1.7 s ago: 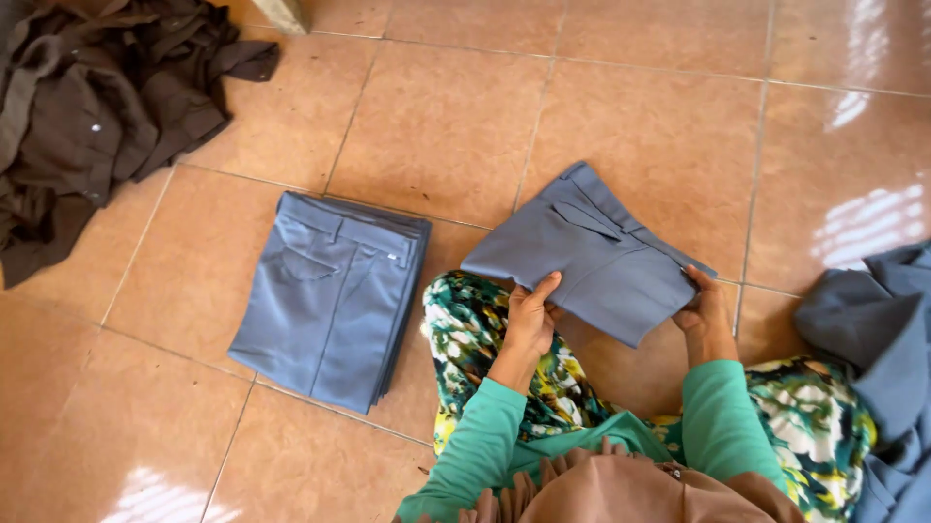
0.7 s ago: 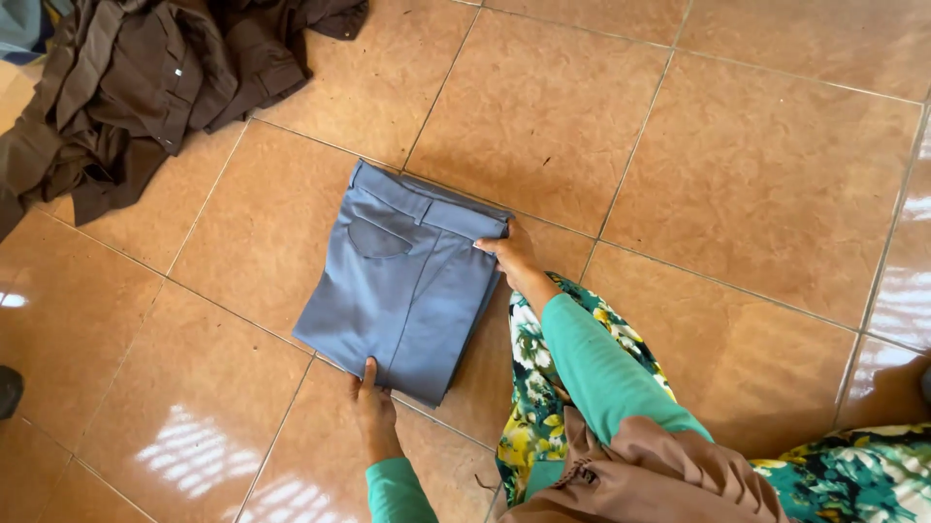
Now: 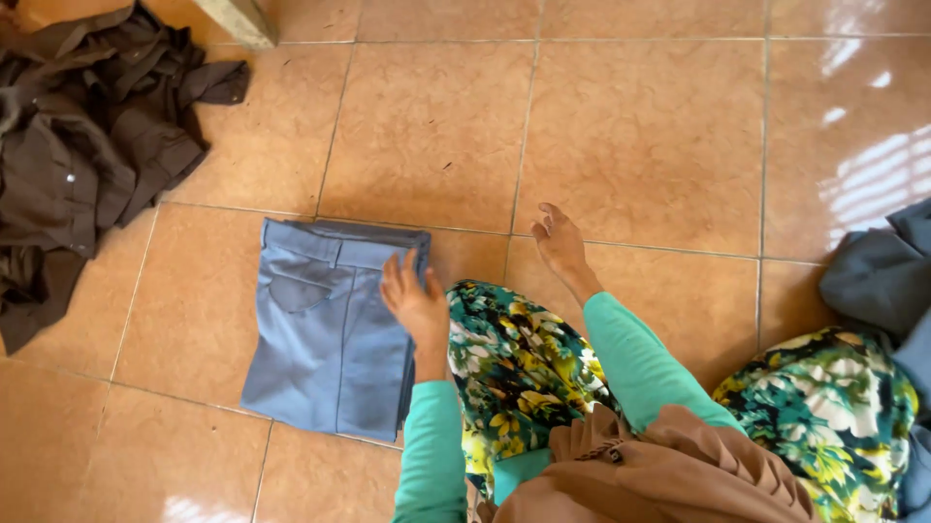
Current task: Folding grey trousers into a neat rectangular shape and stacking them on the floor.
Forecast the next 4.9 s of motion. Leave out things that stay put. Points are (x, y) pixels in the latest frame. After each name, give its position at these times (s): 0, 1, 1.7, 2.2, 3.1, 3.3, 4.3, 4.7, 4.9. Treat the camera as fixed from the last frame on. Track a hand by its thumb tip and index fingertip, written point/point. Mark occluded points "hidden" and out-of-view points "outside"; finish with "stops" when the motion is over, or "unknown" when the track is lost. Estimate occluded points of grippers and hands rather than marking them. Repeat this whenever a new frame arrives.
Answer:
left hand: (432, 270)/(416, 250) (899, 266)/(902, 218) outside outside outside outside outside outside outside
right hand: (533, 228)/(542, 208) (906, 278)/outside outside outside outside outside outside outside outside

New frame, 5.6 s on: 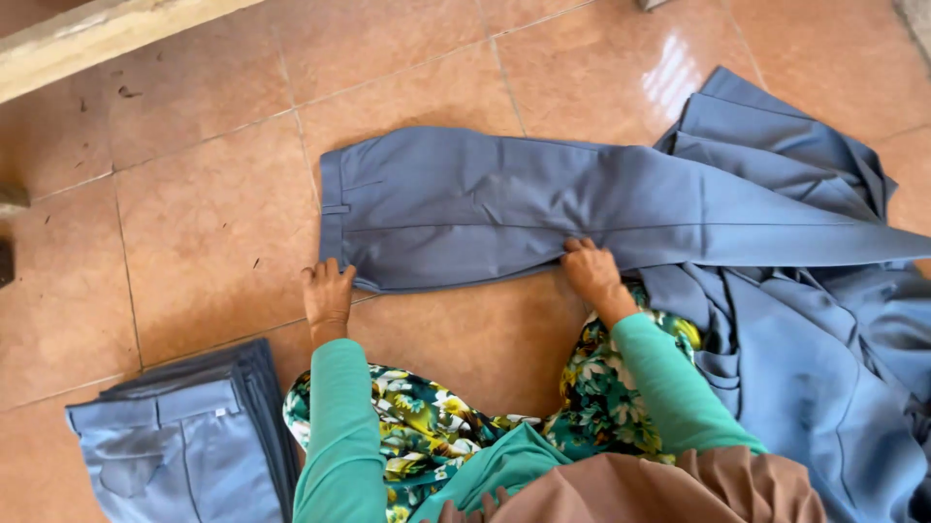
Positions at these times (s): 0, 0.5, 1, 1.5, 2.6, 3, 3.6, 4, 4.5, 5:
grey trousers: (582, 208) (471, 249) (402, 255) (322, 217) (374, 266) (375, 273) (374, 274) (366, 277) (375, 283) (394, 267)
left hand: (343, 263)/(344, 277) (384, 295)/(401, 341) (261, 294)/(301, 277) (132, 289)/(168, 267) (402, 305)/(388, 281) (399, 308)/(384, 285) (398, 308)/(383, 286) (398, 310)/(383, 288) (418, 309)/(406, 288) (492, 282)/(508, 274)
right hand: (572, 260)/(569, 265) (421, 302)/(427, 309) (513, 283)/(517, 288) (524, 164)/(497, 148) (534, 227)/(548, 200) (536, 232)/(550, 207) (543, 220)/(547, 199) (538, 263)/(576, 227) (546, 245)/(562, 225) (510, 216)/(521, 176)

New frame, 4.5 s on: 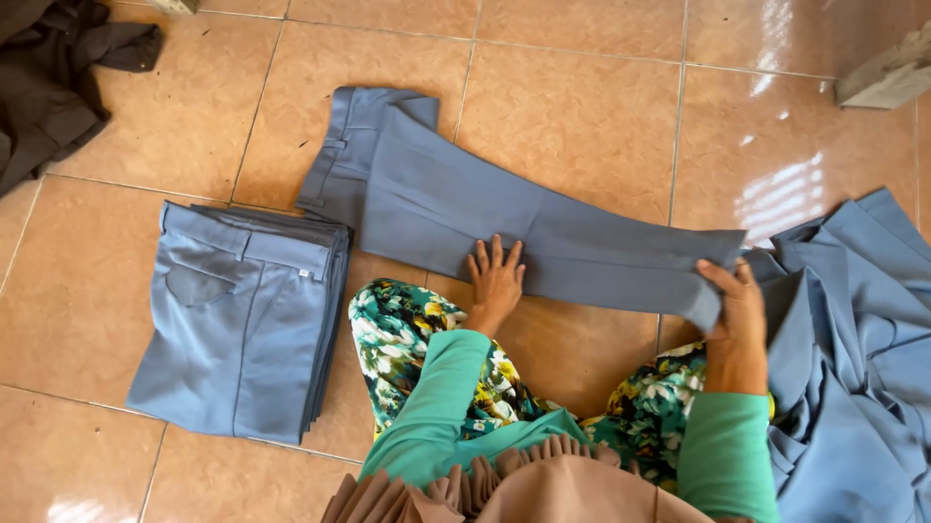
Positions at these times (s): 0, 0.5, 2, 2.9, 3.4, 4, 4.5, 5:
grey trousers: (502, 225) (541, 219) (590, 249) (561, 241) (595, 173) (582, 226) (586, 250) (584, 250)
left hand: (522, 268)/(518, 244) (614, 275)/(624, 275) (487, 221)/(497, 243) (518, 258)/(519, 258) (624, 166)/(633, 154) (556, 280)/(537, 281) (565, 310)/(549, 312) (576, 301)/(556, 298)
right hand: (700, 264)/(721, 253) (720, 220)/(758, 189) (549, 252)/(570, 214) (601, 323)/(606, 272) (632, 253)/(641, 248) (636, 289)/(671, 271) (593, 212)/(588, 192) (648, 237)/(661, 221)

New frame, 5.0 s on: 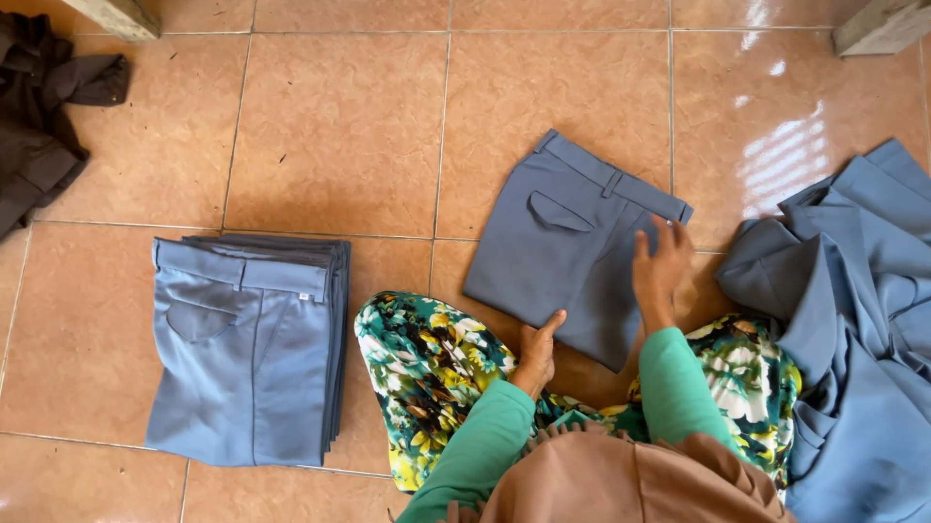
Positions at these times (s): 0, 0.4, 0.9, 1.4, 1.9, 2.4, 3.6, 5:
grey trousers: (576, 250) (569, 284) (223, 290) (249, 367) (248, 352) stops
left hand: (569, 308)/(550, 303) (549, 319)/(533, 310) (202, 413)/(172, 397) (240, 444)/(199, 459) (268, 346)/(220, 330) (359, 301)/(315, 283) outside outside
right hand: (641, 234)/(653, 217) (651, 270)/(652, 269) (324, 202)/(338, 175) (318, 320)/(342, 278) (351, 280)/(345, 244) (371, 294)/(362, 252) outside outside

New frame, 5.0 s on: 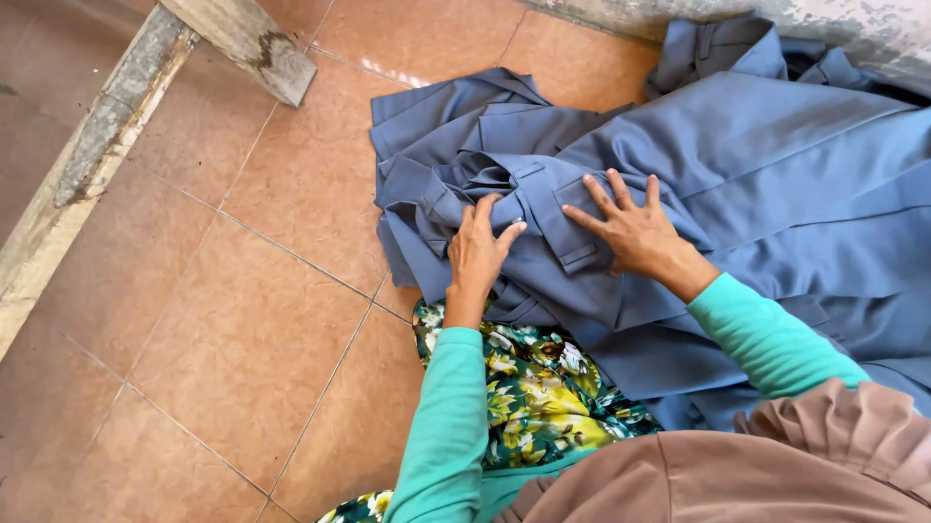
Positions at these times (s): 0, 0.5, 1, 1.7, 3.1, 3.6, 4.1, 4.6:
grey trousers: (684, 189) (580, 222) (501, 283) (380, 358) outside outside outside outside
left hand: (520, 226)/(498, 198) (355, 290)/(359, 284) (348, 372)/(372, 348) (249, 471)/(256, 474) outside outside outside outside
right hand: (621, 273)/(569, 208) (492, 158)/(510, 186) (381, 362)/(369, 347) (407, 427)/(363, 423) (334, 510)/(323, 477) (388, 475)/(375, 475) (402, 463)/(371, 443) (371, 411)/(361, 406)

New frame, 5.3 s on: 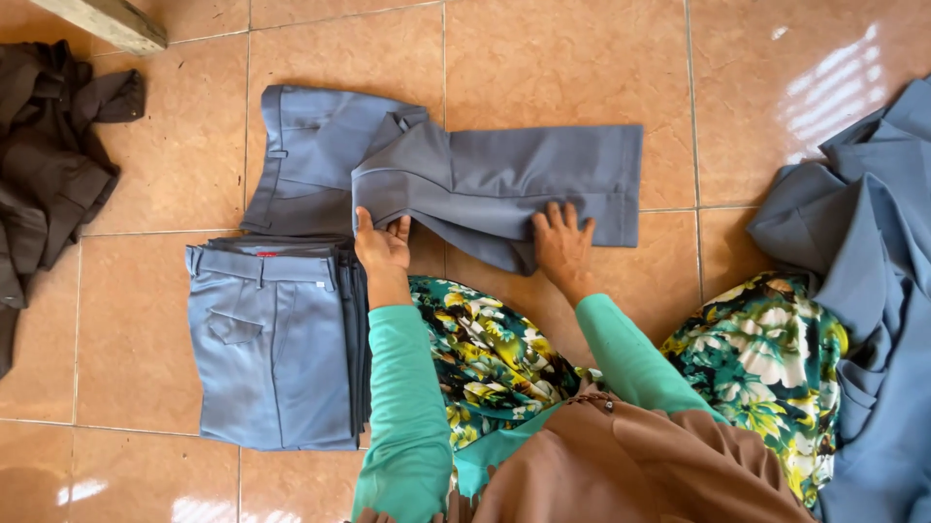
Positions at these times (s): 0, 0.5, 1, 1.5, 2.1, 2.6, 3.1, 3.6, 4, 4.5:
grey trousers: (436, 177) (434, 165) (430, 163) (423, 167) (462, 154) (490, 162) (500, 150) (484, 158) (476, 160) (561, 167)
left hand: (354, 206)/(371, 209) (358, 224)/(372, 229) (352, 223)/(362, 236) (358, 221)/(364, 235) (467, 217)/(441, 232) (508, 227)/(509, 198) (492, 200)/(502, 190) (486, 234)/(490, 225) (489, 233)/(490, 209) (584, 257)/(592, 219)
right hand: (539, 233)/(538, 221) (538, 230)/(533, 207) (520, 233)/(511, 229) (610, 196)/(631, 163) (702, 194)/(705, 201) (726, 180)/(732, 183) (679, 131)/(695, 110) (677, 184)/(702, 152) (662, 190)/(699, 179) (859, 184)/(885, 162)

